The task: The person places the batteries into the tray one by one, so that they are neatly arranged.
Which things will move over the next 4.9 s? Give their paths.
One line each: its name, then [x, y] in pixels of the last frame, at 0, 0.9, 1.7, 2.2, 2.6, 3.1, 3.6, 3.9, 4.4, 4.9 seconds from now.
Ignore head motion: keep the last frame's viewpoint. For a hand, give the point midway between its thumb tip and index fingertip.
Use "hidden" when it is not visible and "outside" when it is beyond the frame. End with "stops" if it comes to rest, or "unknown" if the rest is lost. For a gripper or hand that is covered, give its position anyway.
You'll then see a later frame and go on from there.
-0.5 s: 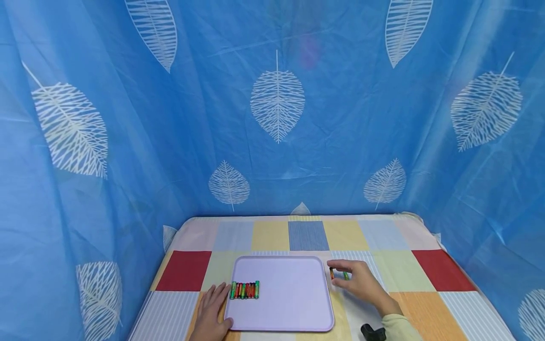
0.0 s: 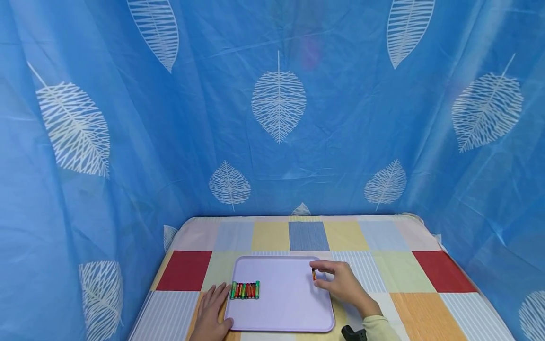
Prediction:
orange and black battery: [314, 275] [289, 276] [269, 283] [263, 287] stops
right hand: [314, 276] [289, 277] [269, 285] [260, 289] [258, 289] [266, 286] [283, 280] [299, 275] [325, 272] [341, 272]

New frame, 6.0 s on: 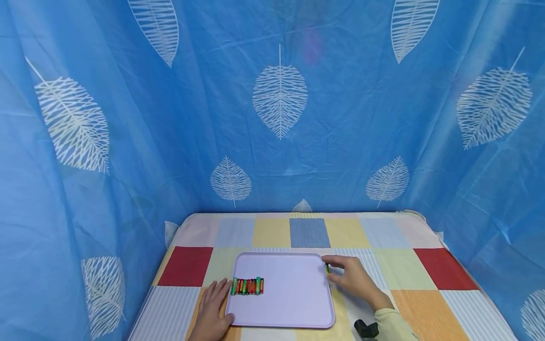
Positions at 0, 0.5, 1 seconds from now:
green battery: [328, 268] [296, 275] [276, 279]
right hand: [326, 269] [294, 277] [274, 280]

